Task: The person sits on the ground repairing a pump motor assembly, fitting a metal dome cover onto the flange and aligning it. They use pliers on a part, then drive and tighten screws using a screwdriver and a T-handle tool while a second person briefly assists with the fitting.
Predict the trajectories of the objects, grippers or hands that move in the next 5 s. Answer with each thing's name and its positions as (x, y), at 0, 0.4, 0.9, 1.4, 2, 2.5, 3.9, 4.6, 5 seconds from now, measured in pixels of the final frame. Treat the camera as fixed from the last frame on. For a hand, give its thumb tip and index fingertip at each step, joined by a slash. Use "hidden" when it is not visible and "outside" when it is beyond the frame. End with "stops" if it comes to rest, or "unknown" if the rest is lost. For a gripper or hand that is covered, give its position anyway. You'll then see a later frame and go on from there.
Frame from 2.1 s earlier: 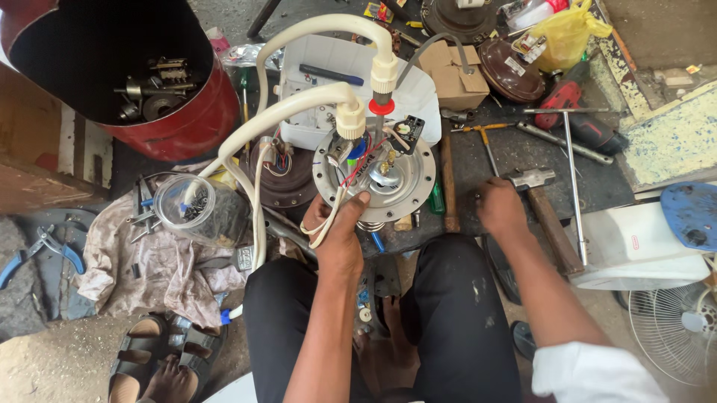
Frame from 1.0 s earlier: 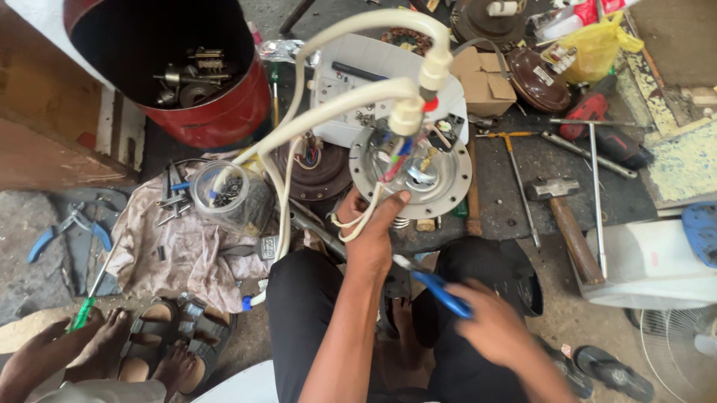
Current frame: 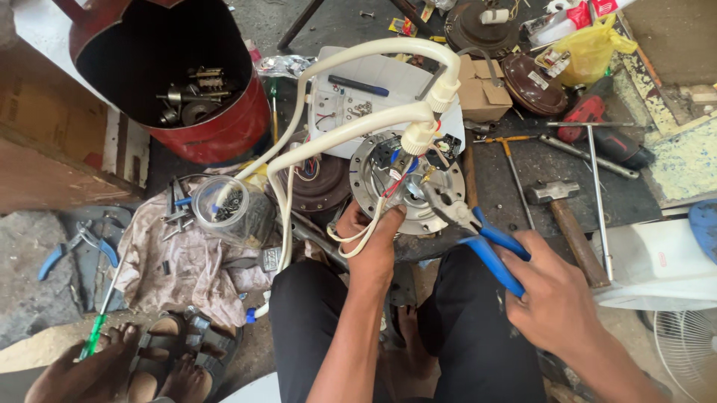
round metal flange assembly with white hoses: (406, 181) (402, 184) (401, 184) (407, 189) (409, 192) (409, 193) (402, 207) (414, 214) (419, 220)
large blue-handled pliers: (476, 233) (468, 232) (466, 230) (482, 233) (531, 232) (495, 203) hidden (521, 273) (521, 273)
left hand: (399, 209)/(395, 194) (396, 212)/(392, 198) (394, 210)/(389, 196) (398, 215)/(392, 200) (398, 219)/(392, 202) (400, 223)/(392, 204) (397, 235)/(388, 219) (407, 247)/(402, 230) (408, 257)/(407, 238)
right hand: (513, 286)/(498, 247) (502, 288)/(489, 245) (505, 286)/(488, 248) (514, 298)/(503, 248) (544, 295)/(549, 252) (490, 230)/(508, 209) (464, 270)/(467, 259) (436, 302)/(425, 236) (431, 291)/(417, 235)

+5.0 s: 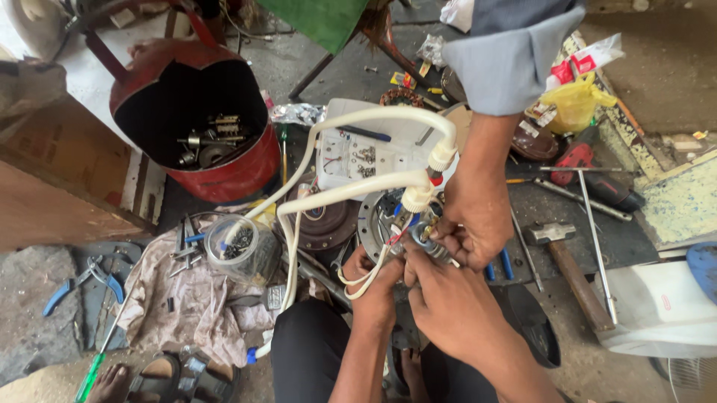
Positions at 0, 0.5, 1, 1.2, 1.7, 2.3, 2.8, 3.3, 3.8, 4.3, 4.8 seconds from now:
round metal flange assembly with white hoses: (409, 226) (413, 229) (419, 240) (413, 239) (391, 242) (369, 243) (356, 240) (364, 231) (377, 224) (384, 220) (394, 213)
small shiny metal dome cover: (423, 234) (423, 234) (423, 234) (423, 234) (423, 234) (423, 234) (423, 234) (387, 238) (397, 233) (403, 228) (411, 222)
left hand: (399, 261)/(398, 243) (407, 262)/(403, 245) (411, 269)/(404, 253) (405, 270)/(397, 253) (382, 275)/(373, 256) (351, 273)/(344, 256) (339, 271)/(335, 252) (355, 259)/(351, 243) (368, 253)/(365, 236) (376, 249)/(372, 233) (390, 244)/(386, 230)
right hand: (419, 289)/(406, 237) (430, 299)/(415, 259) (431, 329)/(432, 322) (460, 335)/(457, 330) (494, 307)/(492, 295) (486, 307)/(485, 298) (386, 276)/(402, 251) (370, 252)/(400, 227) (381, 247)/(409, 218) (386, 240)/(413, 222) (402, 230)/(427, 209)

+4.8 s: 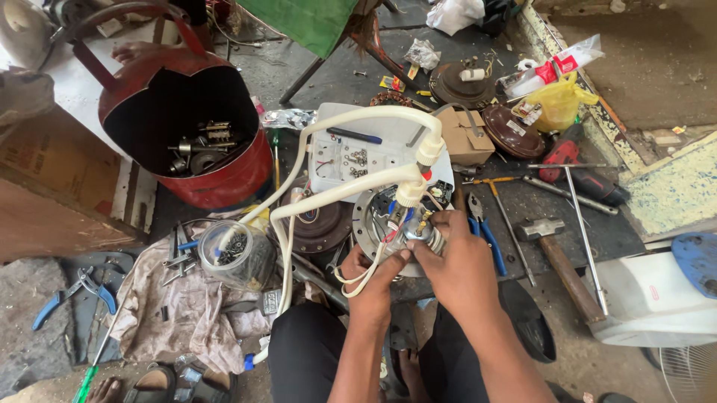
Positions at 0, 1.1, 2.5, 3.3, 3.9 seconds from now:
small shiny metal dome cover: (419, 229) (423, 222) (425, 217) (426, 217) (430, 212)
right hand: (416, 242)/(439, 218) (415, 234)/(439, 217) (442, 220)/(459, 188) (437, 218)/(460, 192) (448, 212)/(466, 199)

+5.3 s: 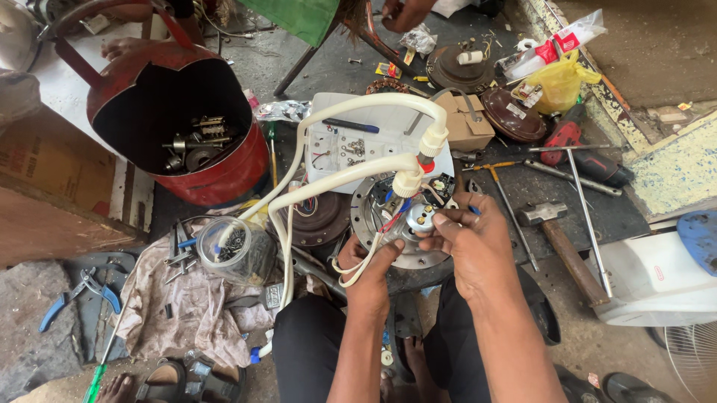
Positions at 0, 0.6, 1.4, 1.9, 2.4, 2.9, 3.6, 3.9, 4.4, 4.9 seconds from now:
right hand: (438, 216)/(451, 196) (455, 220)/(464, 205) (452, 229)/(452, 233) (456, 234)/(446, 234) (460, 231)/(449, 236) (456, 235)/(453, 245) (452, 241)/(447, 248) (454, 243)/(452, 254) (448, 245)/(450, 254) (447, 245)/(443, 252)

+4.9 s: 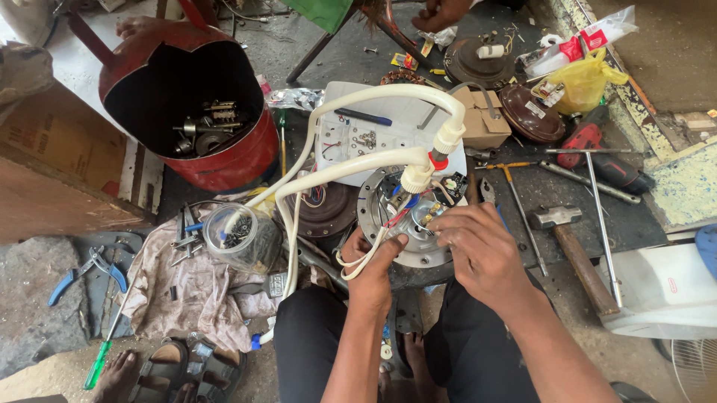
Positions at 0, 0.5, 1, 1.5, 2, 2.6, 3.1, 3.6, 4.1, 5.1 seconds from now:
round metal flange assembly with white hoses: (411, 213) (412, 213) (411, 216) (409, 215) (406, 220) (409, 220) (407, 213) (407, 215) (397, 218) (396, 222)
small shiny metal dome cover: (426, 216) (422, 218) (420, 220) (415, 222) (409, 228) stops
left hand: (402, 240)/(396, 225) (402, 238)/(396, 224) (399, 241)/(393, 227) (398, 240)/(393, 223) (393, 243)/(390, 229) (397, 240)/(391, 228) (381, 225)/(382, 217) (379, 228)/(381, 218) (368, 230)/(369, 220) (366, 235)/(366, 224)
right hand: (454, 237)/(449, 243) (453, 236)/(445, 241) (452, 238)/(448, 243) (447, 238)/(447, 240) (426, 247)/(417, 206) (427, 245)/(409, 219) (428, 242)/(406, 206) (505, 260)/(507, 238) (468, 298)/(469, 293) (510, 225)/(511, 220)

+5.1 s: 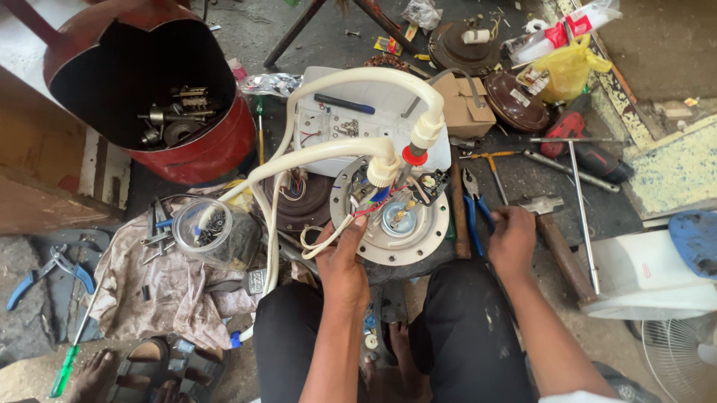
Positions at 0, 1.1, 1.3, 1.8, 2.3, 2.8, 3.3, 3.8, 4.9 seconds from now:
round metal flange assembly with white hoses: (390, 208) (405, 201) (407, 201) (406, 199) (405, 196) (407, 197) (404, 195) (398, 197) (398, 198)
left hand: (360, 221)/(360, 211) (379, 213)/(379, 201) (380, 213)/(381, 201) (380, 212)/(381, 201) (381, 210)/(380, 198) (380, 208)/(380, 198) (377, 208)/(376, 200) (370, 212)/(366, 201) (371, 213)/(368, 203)
right hand: (497, 209)/(498, 204) (424, 205)/(409, 196) (437, 209)/(399, 200) (438, 210)/(404, 198) (440, 201)/(405, 192) (440, 201)/(431, 188) (499, 273)/(492, 267) (512, 275)/(515, 276) (466, 326)/(452, 306)

